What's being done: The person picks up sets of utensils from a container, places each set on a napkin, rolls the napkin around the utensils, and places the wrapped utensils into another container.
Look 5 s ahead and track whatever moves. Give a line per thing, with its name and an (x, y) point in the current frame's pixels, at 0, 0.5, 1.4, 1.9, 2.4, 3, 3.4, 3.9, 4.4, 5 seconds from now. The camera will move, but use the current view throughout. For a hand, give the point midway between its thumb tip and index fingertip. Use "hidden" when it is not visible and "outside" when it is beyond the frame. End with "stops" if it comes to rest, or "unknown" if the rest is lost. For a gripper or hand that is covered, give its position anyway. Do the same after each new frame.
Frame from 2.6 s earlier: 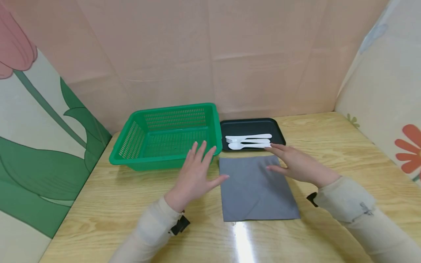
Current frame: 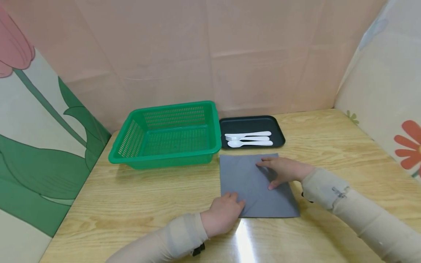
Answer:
left hand: (247, 212) (247, 210) (245, 208) (244, 206) (244, 205) (239, 202) (239, 200) (238, 199) stops
right hand: (270, 177) (273, 178) (274, 181) (275, 182) (277, 184) (278, 186) (278, 189) (279, 190) (280, 193) (280, 196)

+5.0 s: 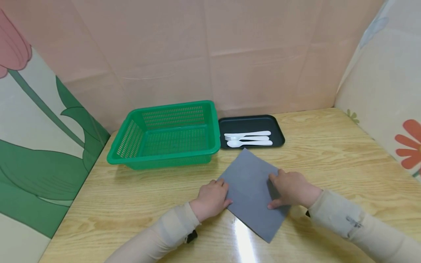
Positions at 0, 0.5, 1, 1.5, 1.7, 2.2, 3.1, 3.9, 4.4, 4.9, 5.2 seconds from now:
right hand: (279, 196) (279, 198) (279, 196) (279, 194) (278, 191) (279, 187) (275, 162) (270, 149) (266, 146) (263, 144) (262, 144)

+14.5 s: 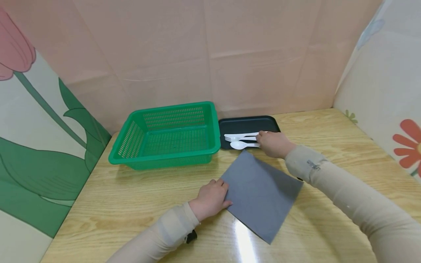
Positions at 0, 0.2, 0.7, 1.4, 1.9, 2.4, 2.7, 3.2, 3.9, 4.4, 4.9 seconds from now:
white plastic spoon: (251, 145) (251, 145) (252, 147) (253, 150) (251, 152) (252, 154) (252, 154) (253, 155) (252, 158) stops
right hand: (269, 145) (268, 146) (269, 148) (271, 153) (268, 156) (268, 158) (267, 159) (267, 160) (266, 164) (265, 166) (265, 168)

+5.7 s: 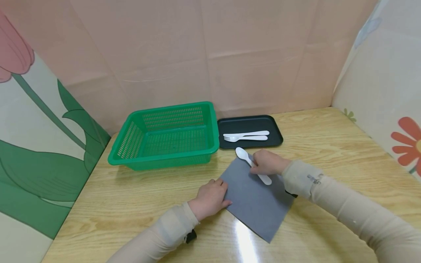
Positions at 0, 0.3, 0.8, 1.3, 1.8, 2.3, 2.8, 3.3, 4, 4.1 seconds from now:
white plastic spoon: (251, 164) (250, 165) (248, 166) (246, 168) (245, 169) stops
right hand: (262, 170) (261, 172) (258, 173) (256, 174) (254, 176) stops

